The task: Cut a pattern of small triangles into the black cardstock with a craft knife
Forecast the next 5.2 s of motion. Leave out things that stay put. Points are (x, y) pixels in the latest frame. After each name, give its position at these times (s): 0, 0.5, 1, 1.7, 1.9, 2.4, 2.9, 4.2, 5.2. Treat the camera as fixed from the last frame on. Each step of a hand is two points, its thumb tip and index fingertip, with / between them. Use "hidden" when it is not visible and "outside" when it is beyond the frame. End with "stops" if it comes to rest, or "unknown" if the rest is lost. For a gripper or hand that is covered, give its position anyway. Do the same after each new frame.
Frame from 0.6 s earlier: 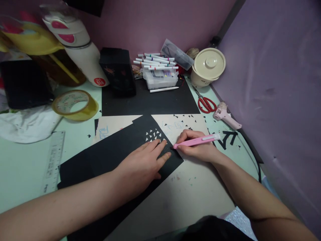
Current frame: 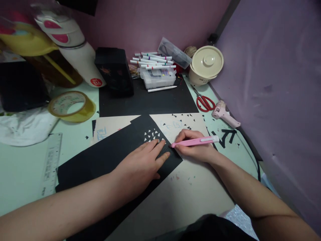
pink craft knife: (195, 142) (197, 139) (197, 137) (196, 149) (196, 150) (194, 164) stops
right hand: (175, 146)/(179, 146) (177, 143)/(181, 144) (177, 140)/(178, 141) (176, 145)/(178, 150) (176, 145)/(178, 150) (175, 149)/(176, 157) stops

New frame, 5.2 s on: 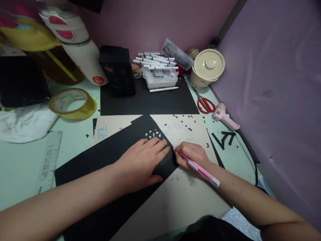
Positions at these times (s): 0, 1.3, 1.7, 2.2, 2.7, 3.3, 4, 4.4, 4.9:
pink craft knife: (196, 166) (200, 164) (202, 147) (198, 150) stops
left hand: (161, 175)/(169, 150) (160, 175)/(169, 149) (157, 179)/(169, 151) stops
right hand: (177, 150)/(177, 158) (179, 150)/(180, 157) (181, 147)/(179, 147) (179, 149)/(175, 150) stops

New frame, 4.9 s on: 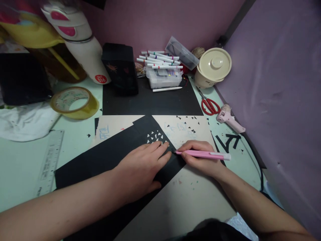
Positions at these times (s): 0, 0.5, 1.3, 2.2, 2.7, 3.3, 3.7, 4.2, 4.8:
pink craft knife: (203, 155) (205, 153) (188, 158) (185, 156) (204, 156) (199, 173) (194, 178) (192, 184) (201, 175)
right hand: (183, 153)/(178, 154) (184, 152)/(180, 153) (175, 152)/(172, 150) (175, 149)/(175, 149) (189, 146)/(183, 137) (180, 160)/(176, 156) (179, 162)/(173, 159) (179, 162)/(173, 164) (181, 160)/(178, 157)

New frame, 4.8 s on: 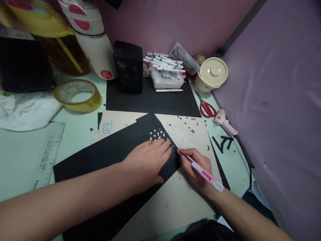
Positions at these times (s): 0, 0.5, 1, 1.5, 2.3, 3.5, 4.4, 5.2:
pink craft knife: (200, 170) (198, 169) (198, 159) (189, 160) (219, 143) (205, 143) (197, 146) (197, 143)
black cardstock with triangle cutouts: (116, 167) (116, 167) (117, 167) (116, 167) (119, 164) (129, 152) stops
left hand: (162, 178)/(170, 150) (162, 178)/(171, 149) (162, 178)/(172, 152) (162, 179)/(173, 153) (157, 175)/(173, 153) (165, 192)/(170, 159) (170, 185)/(173, 163) (169, 189)/(172, 164)
right hand: (182, 156)/(179, 154) (180, 157)/(178, 153) (182, 153)/(182, 142) (177, 150)/(171, 144) (201, 130)/(199, 128) (183, 145)/(185, 145) (177, 146)/(179, 147) (178, 143)/(180, 146)

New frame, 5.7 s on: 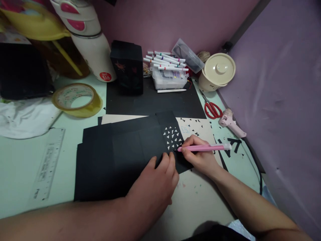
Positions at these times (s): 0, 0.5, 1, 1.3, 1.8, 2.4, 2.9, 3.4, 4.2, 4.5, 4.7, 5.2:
pink craft knife: (204, 148) (203, 149) (204, 148) (204, 148) (217, 149) (210, 151) (204, 155) (202, 155) (196, 170) (197, 172) (198, 172) (196, 170)
black cardstock with triangle cutouts: (130, 156) (130, 156) (130, 156) (130, 156) (130, 156) (132, 164) stops
right hand: (182, 148)/(185, 151) (180, 149)/(183, 151) (182, 148)/(186, 152) (182, 148)/(186, 152) (191, 144)/(191, 147) (187, 144)/(190, 148) (180, 145)/(183, 150) (179, 146)/(184, 151) (178, 152)/(180, 159) (179, 152)/(183, 162) (180, 152)/(185, 163) (178, 151)/(180, 159)

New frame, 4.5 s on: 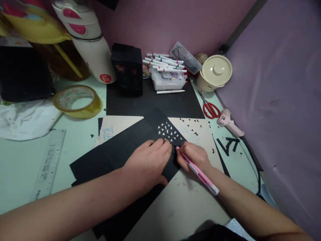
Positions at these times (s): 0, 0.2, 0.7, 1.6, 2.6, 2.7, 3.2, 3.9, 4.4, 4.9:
pink craft knife: (197, 171) (198, 171) (196, 168) (200, 169) (198, 153) (197, 153) (197, 154) (197, 156) (194, 162) (195, 165)
black cardstock with triangle cutouts: (132, 165) (132, 165) (132, 165) (132, 165) (146, 176) stops
left hand: (166, 179)/(169, 150) (166, 180)/(169, 150) (166, 179)/(169, 150) (166, 180)/(169, 149) (170, 167)/(169, 144) (170, 166)/(169, 143) (169, 164)/(168, 145) (168, 163)/(169, 145) (168, 160)/(169, 145) (167, 160)/(169, 146)
right hand: (179, 151)/(182, 161) (179, 152)/(185, 162) (178, 151)/(180, 158) (180, 151)/(183, 158) (178, 143)/(181, 145) (178, 143)/(180, 146) (177, 145)/(179, 147) (177, 146)/(179, 148) (176, 147)/(178, 152) (178, 147)/(181, 155)

